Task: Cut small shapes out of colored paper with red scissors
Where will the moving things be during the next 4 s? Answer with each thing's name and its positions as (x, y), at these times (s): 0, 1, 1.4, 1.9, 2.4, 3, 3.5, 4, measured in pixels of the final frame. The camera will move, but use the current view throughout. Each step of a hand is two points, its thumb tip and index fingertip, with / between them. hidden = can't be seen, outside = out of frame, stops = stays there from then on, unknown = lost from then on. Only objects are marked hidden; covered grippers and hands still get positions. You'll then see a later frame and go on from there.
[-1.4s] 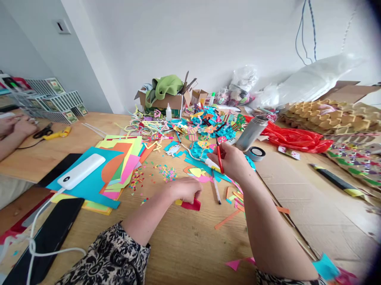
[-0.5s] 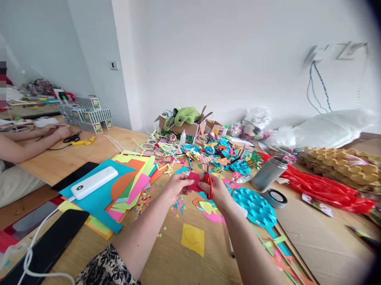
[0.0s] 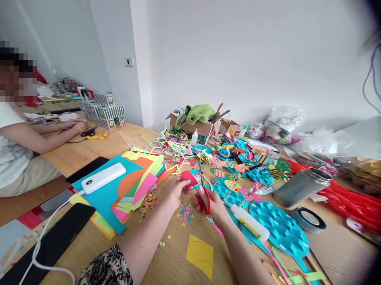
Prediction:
left hand: (192, 181)/(190, 180) (196, 182)/(193, 184) (196, 184)/(194, 185) stops
right hand: (196, 186)/(196, 199) (193, 191)/(195, 207) (194, 191)/(196, 207) (195, 193)/(196, 209) stops

